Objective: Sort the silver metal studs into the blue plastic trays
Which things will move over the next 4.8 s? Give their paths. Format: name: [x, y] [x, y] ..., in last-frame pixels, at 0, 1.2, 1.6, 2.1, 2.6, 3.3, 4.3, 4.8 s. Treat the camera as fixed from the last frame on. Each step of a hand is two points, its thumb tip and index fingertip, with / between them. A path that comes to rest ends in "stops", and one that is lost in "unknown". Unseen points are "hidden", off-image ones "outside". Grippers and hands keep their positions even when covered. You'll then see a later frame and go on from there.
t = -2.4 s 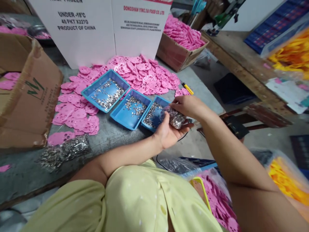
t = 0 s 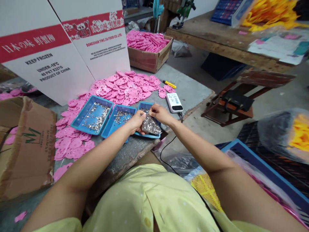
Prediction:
clear plastic bag of silver studs: [150, 125] [150, 125] [149, 125] [148, 123] [149, 120] [150, 118] [149, 114] [148, 113]
left hand: [146, 115]/[147, 115] [145, 119]/[148, 119] [146, 119]/[147, 120] [144, 116]/[145, 118] [152, 129]/[146, 112] [144, 113]/[144, 113] [140, 112]/[141, 119] [140, 109]/[141, 113]
right hand: [150, 114]/[151, 114] [151, 113]/[148, 115] [148, 118]/[148, 118] [152, 121]/[153, 123] [153, 116]/[153, 117] [154, 109]/[153, 112] [151, 107]/[153, 110] [153, 105]/[154, 109]

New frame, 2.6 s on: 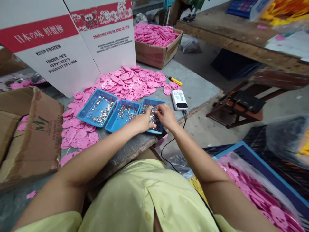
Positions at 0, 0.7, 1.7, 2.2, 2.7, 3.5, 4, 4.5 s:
clear plastic bag of silver studs: [152, 116] [153, 114] [152, 110] [152, 108] [151, 106] stops
left hand: [154, 125]/[150, 107] [147, 108]/[147, 109] [144, 107]/[144, 114] [143, 104]/[144, 108] [143, 103]/[142, 111] [144, 100]/[143, 106] [145, 95]/[144, 99] [142, 95]/[141, 97]
right hand: [156, 112]/[156, 112] [158, 104]/[157, 108] [155, 103]/[156, 106] [157, 101]/[158, 105] [156, 97]/[156, 101] [155, 96]/[156, 99] [158, 96]/[157, 100] [157, 97]/[159, 101]

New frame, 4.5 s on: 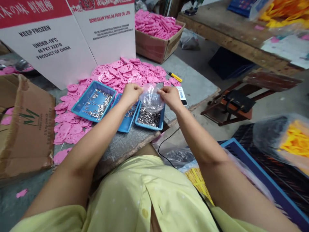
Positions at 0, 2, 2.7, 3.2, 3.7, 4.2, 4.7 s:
clear plastic bag of silver studs: [152, 98] [193, 79] stops
clear plastic bag of silver studs: hidden hidden hidden hidden [84, 162] [87, 160] [102, 136]
blue plastic tray: [150, 114] [150, 114] [157, 98] [160, 99] stops
blue plastic tray: [124, 115] [124, 115] [122, 113] [132, 115] [132, 118] [130, 125] [133, 121]
right hand: [158, 90]/[160, 95] [168, 95]/[171, 92] [167, 92]/[168, 90] [142, 100]/[140, 98] [131, 140]/[129, 139] [129, 147]/[127, 146] [97, 147]/[107, 132]

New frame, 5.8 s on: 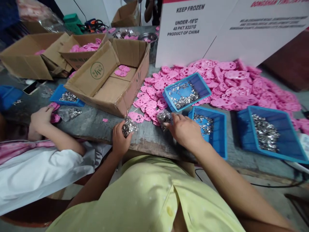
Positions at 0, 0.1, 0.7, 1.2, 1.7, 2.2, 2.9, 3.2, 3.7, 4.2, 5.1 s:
clear plastic bag of silver studs: [164, 119] [164, 117] [150, 109] stops
clear plastic bag of silver studs: [128, 127] [134, 125] [188, 134] [202, 139] [183, 124] [163, 114] [220, 114] [198, 118] [228, 123] [209, 125] [210, 123]
blue plastic tray: [210, 131] [210, 131] [210, 131] [210, 131] [210, 131] [210, 131] [210, 131] [210, 131] [226, 125] [210, 133] [210, 133]
blue plastic tray: [187, 92] [187, 92] [187, 92] [190, 90] [147, 116] [133, 140] [184, 137] [176, 126] [168, 125] [172, 122] [176, 121]
left hand: [130, 131]/[125, 121] [135, 130]/[130, 119] [156, 105]/[169, 95] [176, 95]/[173, 103] [129, 141]/[138, 142] [117, 160]/[124, 162] [172, 152]/[170, 153] [170, 144]/[170, 144] [164, 145]/[167, 142] [168, 144]/[172, 141] [197, 128]/[195, 115]
right hand: [166, 122]/[171, 117] [163, 125]/[165, 117] [190, 137]/[190, 132] [206, 142]/[206, 138] [190, 126]/[187, 124] [168, 115]/[168, 112] [227, 118]/[224, 119] [204, 120]/[202, 117] [227, 126]/[231, 121] [215, 127]/[209, 123] [217, 130]/[219, 122]

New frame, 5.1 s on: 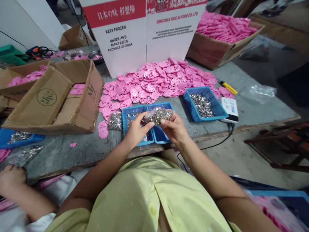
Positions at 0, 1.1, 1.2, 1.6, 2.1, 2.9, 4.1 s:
left hand: [152, 124]/[148, 113] [167, 109]/[157, 112] unknown
right hand: [160, 121]/[164, 113] [164, 114]/[164, 115] [163, 114]/[164, 115] [164, 114]/[165, 116] [165, 112]/[164, 114] [165, 110]/[167, 111] [165, 108]/[167, 111]

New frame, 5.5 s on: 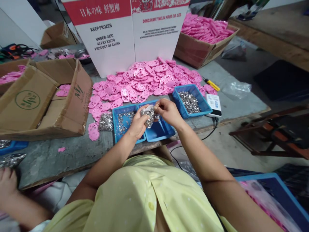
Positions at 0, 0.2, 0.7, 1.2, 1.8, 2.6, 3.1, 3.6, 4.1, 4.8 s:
left hand: [152, 117]/[149, 107] [151, 115]/[148, 107] [153, 117]/[149, 107] [155, 117]/[149, 107] [152, 115]/[147, 107] [153, 114]/[147, 107] [151, 112]/[146, 106] [153, 109]/[145, 104] [151, 122]/[158, 111] [150, 114]/[152, 109]
right hand: [154, 108]/[156, 110] [154, 108]/[155, 110] [155, 112]/[152, 113] [153, 110]/[156, 113] [161, 109]/[160, 111] [163, 113]/[162, 115] [170, 110]/[168, 112] [171, 113]/[170, 115] [167, 114]/[166, 115] [161, 113]/[159, 113]

